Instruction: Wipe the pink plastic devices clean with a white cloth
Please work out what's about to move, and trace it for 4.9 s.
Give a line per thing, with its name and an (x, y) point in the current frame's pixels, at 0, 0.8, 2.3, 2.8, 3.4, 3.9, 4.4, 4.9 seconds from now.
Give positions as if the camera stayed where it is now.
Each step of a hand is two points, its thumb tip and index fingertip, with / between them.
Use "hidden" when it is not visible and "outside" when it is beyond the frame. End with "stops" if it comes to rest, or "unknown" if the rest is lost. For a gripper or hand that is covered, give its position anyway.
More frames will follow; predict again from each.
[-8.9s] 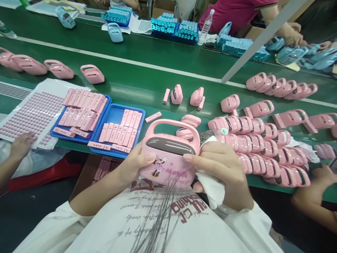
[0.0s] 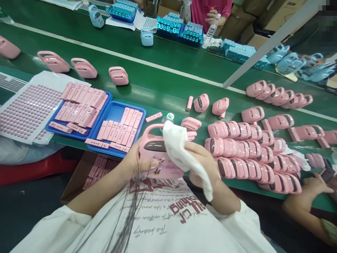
white cloth: (182, 152) (180, 149) hidden (183, 153) (199, 145) (187, 147) (186, 147) (189, 146)
pink speaker with handle: (161, 153) (163, 156) (163, 155) (166, 162) (166, 159) (163, 157) stops
left hand: (158, 163)/(161, 135) (163, 163)/(162, 129) (157, 164)/(167, 137) (163, 168)/(169, 133) (162, 166)/(172, 139) (163, 167)/(167, 135) (161, 169)/(166, 146) (162, 166)/(165, 138)
right hand: (187, 165)/(174, 150) (191, 168)/(190, 156) unknown

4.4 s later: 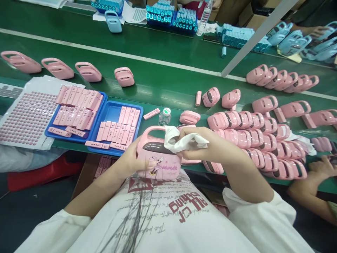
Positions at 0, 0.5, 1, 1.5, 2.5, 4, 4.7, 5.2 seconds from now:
white cloth: (183, 141) (184, 140) (180, 137) (183, 139) (181, 137) (185, 107) (165, 111) hidden
pink speaker with handle: (159, 155) (160, 154) (160, 154) (160, 154) (160, 153) (145, 145) (142, 146) (142, 146)
pink speaker with handle: (125, 77) (125, 77) (125, 77) (125, 77) (125, 77) (125, 77) (125, 77) (121, 47)
left hand: (157, 165)/(162, 142) (158, 163)/(161, 134) (160, 163)/(162, 129) (160, 164)/(163, 136) (159, 163)/(159, 127) (149, 150)/(141, 144) (129, 112)/(129, 105) (134, 76)/(134, 76)
right hand: (180, 155)/(180, 147) (181, 152)/(184, 147) (181, 151)/(183, 147) (187, 150)/(187, 149) (182, 151)/(184, 147) (182, 112)/(182, 110) (166, 113)/(163, 109) unknown

